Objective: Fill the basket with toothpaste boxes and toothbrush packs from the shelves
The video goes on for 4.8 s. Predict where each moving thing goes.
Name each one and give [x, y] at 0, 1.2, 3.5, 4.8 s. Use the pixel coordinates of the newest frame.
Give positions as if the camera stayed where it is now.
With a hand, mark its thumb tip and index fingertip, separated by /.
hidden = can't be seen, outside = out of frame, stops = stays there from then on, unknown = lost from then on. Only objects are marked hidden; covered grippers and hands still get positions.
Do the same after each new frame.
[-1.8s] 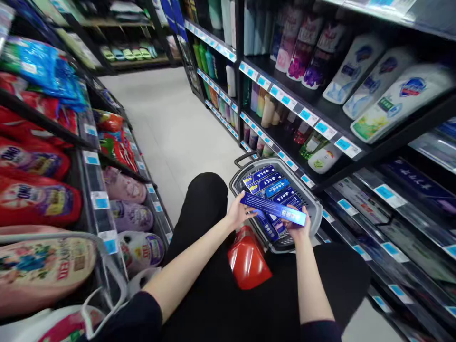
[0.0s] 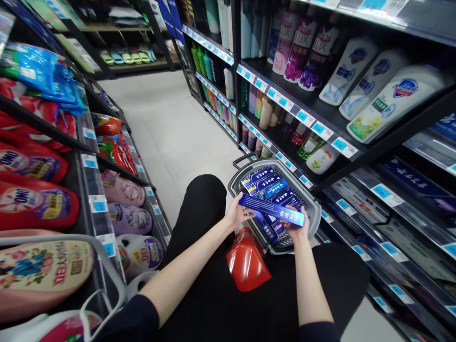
dark blue toothpaste box: [271, 210] [271, 211] [290, 213] [283, 215]
dark blue toothpaste box: [418, 183] [418, 183] [418, 183] [405, 177]
left hand: [243, 193]/[251, 201] [242, 199]/[246, 197] [249, 231]/[249, 227] [248, 234]/[247, 227]
right hand: [301, 205]/[287, 207] [305, 207]/[295, 206] [282, 214]/[289, 220] [408, 178]/[420, 181]

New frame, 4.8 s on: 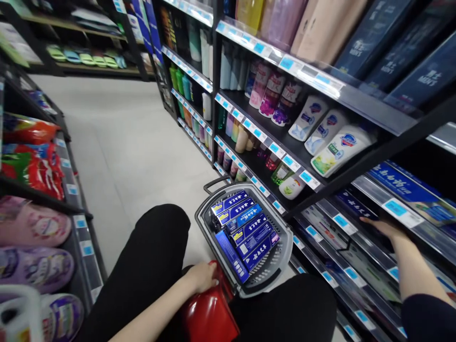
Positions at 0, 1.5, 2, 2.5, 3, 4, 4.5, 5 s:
dark blue toothpaste box: [360, 209] [239, 253] [238, 251] [237, 252] [241, 247] [234, 258] [246, 247] [245, 251]
left hand: [216, 282]/[215, 271] [221, 242]/[226, 236] [220, 240]/[225, 234] [215, 234]/[222, 235] [210, 235]/[218, 234] [206, 229]/[219, 226] [220, 236]/[223, 241] [224, 239]/[225, 246]
right hand: [362, 210]/[370, 212] [263, 248]/[259, 249] [261, 245]/[259, 249] [261, 247]/[259, 245] [273, 241]/[259, 241] [251, 274]/[247, 255] [252, 263]/[258, 247] [252, 273]/[256, 254]

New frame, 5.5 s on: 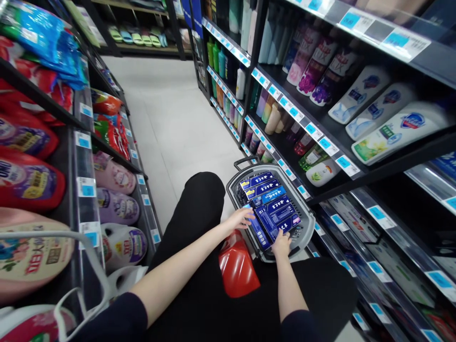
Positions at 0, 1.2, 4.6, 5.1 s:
left hand: [255, 208]/[254, 213] [248, 235]/[246, 231] [238, 239]/[235, 234] [236, 238]/[234, 232]
right hand: [274, 245]/[281, 230] [411, 242]/[440, 246] unknown

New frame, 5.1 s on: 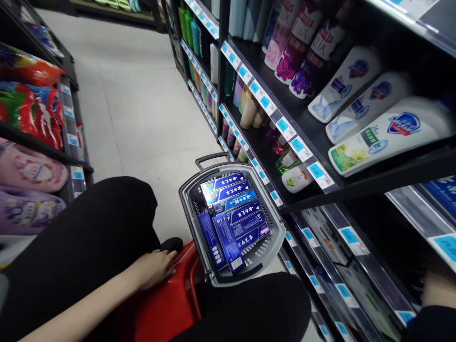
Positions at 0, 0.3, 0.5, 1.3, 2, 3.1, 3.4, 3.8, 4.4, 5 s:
dark blue toothpaste box: [228, 242] [228, 242] [228, 242] hidden hidden [222, 237] [224, 236] [220, 238] [226, 254] [226, 254]
dark blue toothpaste box: hidden hidden hidden [203, 254] [188, 250] [176, 216] [173, 214] [174, 214] [194, 231] [198, 238]
left hand: [173, 265]/[178, 254] [177, 264]/[180, 252] [179, 263]/[183, 253] [162, 222]/[188, 220] [155, 222]/[166, 218] [136, 216]/[145, 220] [132, 215]/[140, 220] [135, 215]/[140, 220] [161, 223]/[167, 231] [166, 227]/[174, 238]

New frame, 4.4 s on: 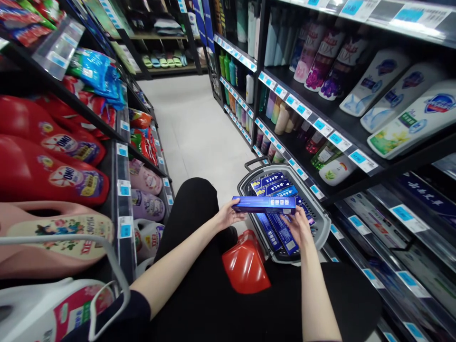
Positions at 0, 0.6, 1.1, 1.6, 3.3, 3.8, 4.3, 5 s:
dark blue toothpaste box: [264, 203] [268, 210] [301, 215] [294, 226] [296, 222] stops
white toothpaste box: hidden hidden hidden hidden outside outside [389, 268] [248, 220]
white toothpaste box: hidden hidden hidden hidden outside outside [387, 236] [258, 238]
left hand: [240, 200]/[244, 206] [243, 203]/[248, 211] [247, 225]/[246, 220] [245, 229]/[243, 224] [248, 225]/[246, 229] [246, 225]/[243, 226] [261, 225]/[267, 219] [253, 225]/[256, 226]
right hand: [297, 213]/[294, 206] [290, 217]/[295, 206] [319, 221]/[318, 224] [299, 226]/[303, 224] outside outside [376, 260]/[394, 243] [267, 212]/[261, 211]

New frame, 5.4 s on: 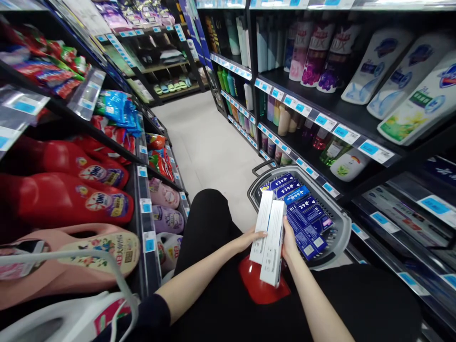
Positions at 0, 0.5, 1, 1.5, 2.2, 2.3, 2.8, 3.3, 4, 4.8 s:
white toothpaste box: [261, 226] [259, 225] [242, 206] [248, 209] stops
white toothpaste box: [274, 242] [271, 238] [275, 220] [284, 227] [284, 227] [284, 227] [284, 227] [284, 227] [282, 227] [278, 222]
left hand: [268, 235]/[272, 230] [266, 239]/[269, 227] [249, 213]/[254, 207] [249, 218]/[260, 214] [247, 217]/[258, 215] [247, 217]/[258, 215] [248, 217]/[259, 214] [248, 217]/[259, 215] [248, 217]/[258, 217] [248, 217]/[259, 212]
right hand: [283, 217]/[274, 216] [275, 218]/[277, 215] [279, 231]/[274, 218] [293, 237]/[284, 220] [293, 238]/[283, 221] [293, 238]/[283, 221] [293, 237]/[283, 221] [293, 237]/[283, 221] [290, 241]/[283, 218] [280, 231]/[278, 221]

